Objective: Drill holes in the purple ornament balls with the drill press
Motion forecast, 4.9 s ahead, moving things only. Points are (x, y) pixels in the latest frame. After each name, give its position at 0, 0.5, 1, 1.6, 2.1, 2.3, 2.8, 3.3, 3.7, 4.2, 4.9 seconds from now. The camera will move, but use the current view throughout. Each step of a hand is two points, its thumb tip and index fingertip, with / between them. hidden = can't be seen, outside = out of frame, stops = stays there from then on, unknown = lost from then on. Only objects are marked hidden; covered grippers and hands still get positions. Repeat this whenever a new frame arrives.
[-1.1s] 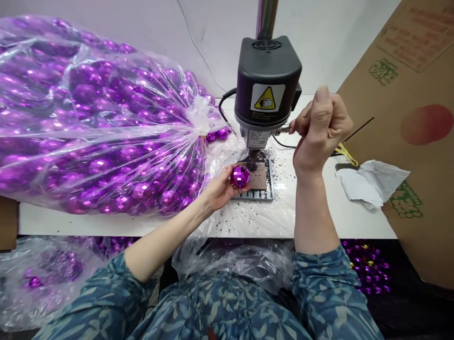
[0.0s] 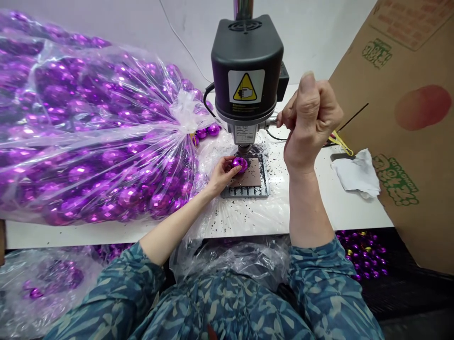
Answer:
drill press feed lever: (279, 120) (278, 121) (275, 125) (275, 129) (276, 121) (277, 120) stops
purple ornament ball: (240, 165) (245, 168) (245, 169) (245, 168) (237, 180) hidden hidden hidden hidden hidden hidden
purple ornament ball: hidden hidden hidden hidden hidden hidden hidden hidden (235, 171) (239, 167) (245, 168)
left hand: (242, 166)/(235, 159) (248, 174)/(243, 162) (249, 174)/(242, 162) (249, 174)/(242, 162) (245, 189)/(238, 179) (225, 266)/(237, 257) (211, 139)/(217, 132) (218, 131)/(220, 131) (235, 171)/(233, 160) (240, 168)/(238, 159) (248, 174)/(242, 160)
right hand: (317, 78)/(299, 116) (307, 83)/(297, 120) (299, 110)/(294, 146) (287, 140)/(288, 163) (316, 64)/(297, 111) (315, 72)/(299, 113) (306, 71)/(298, 115) (310, 70)/(299, 116) (315, 73)/(297, 115) (303, 77)/(291, 114) (307, 78)/(299, 116)

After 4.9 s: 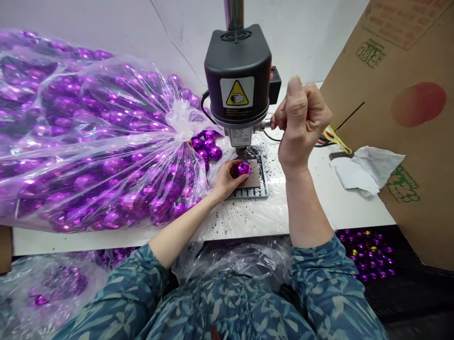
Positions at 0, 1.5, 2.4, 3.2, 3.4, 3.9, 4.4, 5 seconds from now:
drill press feed lever: (273, 122) (271, 128) (269, 122) (272, 122) (272, 123) (272, 122) (271, 127) (270, 131)
purple ornament ball: hidden hidden hidden (231, 176) (235, 171) (243, 170) stops
left hand: (247, 175)/(241, 162) (248, 175)/(241, 162) (215, 179)/(228, 178) (231, 176)/(230, 169) (238, 174)/(233, 164) (246, 176)/(241, 162) stops
right hand: (294, 83)/(291, 117) (285, 121)/(284, 151) (301, 72)/(291, 110) (305, 77)/(291, 113) (298, 76)/(287, 112) (298, 81)/(291, 117) (294, 108)/(287, 144) (282, 143)/(282, 165)

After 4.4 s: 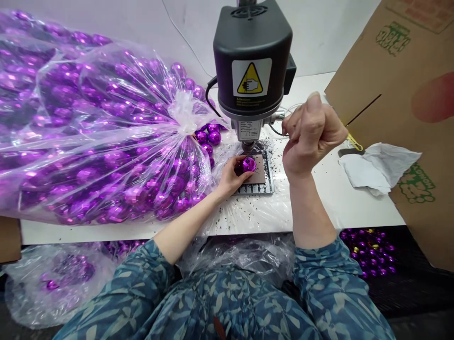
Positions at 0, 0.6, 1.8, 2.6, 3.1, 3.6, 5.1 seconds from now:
purple ornament ball: hidden hidden hidden (235, 176) (235, 168) (244, 161) (248, 165)
left hand: (252, 172)/(245, 158) (252, 173)/(245, 158) (211, 149)/(213, 146) (230, 165)/(234, 162) (237, 166)/(228, 161) (246, 168)/(239, 156) (252, 171)/(242, 160)
right hand: (316, 97)/(300, 140) (296, 138)/(292, 162) (326, 56)/(307, 105) (327, 63)/(305, 109) (331, 66)/(306, 112) (327, 70)/(304, 113) (301, 131)/(294, 157)

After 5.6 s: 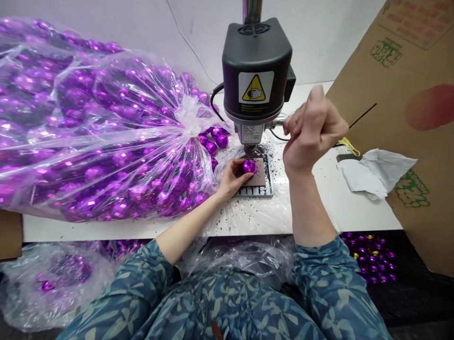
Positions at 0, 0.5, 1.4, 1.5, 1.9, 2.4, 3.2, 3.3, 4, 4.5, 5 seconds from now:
drill press feed lever: (286, 124) (287, 111) (283, 116) (282, 118) (284, 113) (288, 114) (289, 117) (290, 116) (288, 118) (286, 125) (283, 128)
purple ornament ball: (250, 168) (244, 172) (228, 248) (229, 242) hidden hidden hidden hidden hidden hidden hidden
purple ornament ball: hidden hidden hidden hidden hidden (240, 172) (240, 164) (243, 164) (249, 168) stops
left hand: (254, 174)/(244, 163) (248, 176)/(242, 165) (222, 265)/(236, 260) (222, 259)/(237, 256) (217, 149)/(221, 145) (234, 166)/(236, 162) (243, 165)/(234, 159) (246, 167)/(236, 160) (253, 174)/(246, 162) stops
right hand: (313, 93)/(295, 136) outside/(308, 88) (346, 33)/(305, 83) (350, 29)/(307, 83) (361, 11)/(307, 86) (350, 17)/(304, 89) (349, 22)/(307, 93) (345, 22)/(306, 94) (348, 41)/(306, 92) (317, 97)/(296, 135) (303, 130)/(296, 157)

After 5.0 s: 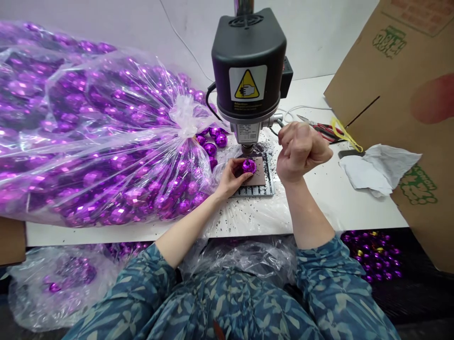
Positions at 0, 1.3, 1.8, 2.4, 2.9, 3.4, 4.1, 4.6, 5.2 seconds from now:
drill press feed lever: (281, 125) (284, 110) (284, 109) (284, 113) (285, 114) (284, 115) (280, 124) (281, 129) (282, 115)
purple ornament ball: hidden hidden (224, 137) (239, 167) (247, 165) (250, 166) (250, 167) (250, 166) (242, 246)
left hand: (253, 173)/(245, 162) (219, 158)/(231, 155) (229, 141)/(226, 130) (242, 168)/(239, 157) (250, 172)/(244, 159) (254, 173)/(247, 160) (253, 174)/(246, 160) (254, 174)/(245, 161) (243, 257)/(251, 243)
right hand: (301, 127)/(295, 155) (327, 25)/(305, 97) (328, 29)/(303, 102) (326, 44)/(302, 101) (323, 50)/(300, 104) (326, 56)/(302, 108) (307, 117)/(294, 148) (295, 142)/(291, 164) (321, 46)/(305, 92)

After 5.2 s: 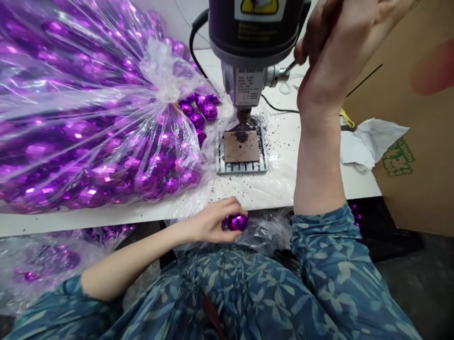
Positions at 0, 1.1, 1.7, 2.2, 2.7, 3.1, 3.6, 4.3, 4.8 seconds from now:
drill press feed lever: (294, 63) (300, 61) (306, 60) (307, 59) (314, 57) (315, 56) (318, 57) (308, 59) (302, 69)
purple ornament ball: hidden (203, 120) (228, 143) (229, 141) (234, 137) (236, 137) (242, 140) stops
left hand: (239, 231)/(247, 218) (203, 122)/(203, 106) (226, 132)/(227, 130) (225, 133)/(223, 130) (238, 138)/(230, 125) (239, 141)/(231, 129) (244, 149)/(237, 134) (248, 150)/(238, 137) (248, 150)/(238, 136)

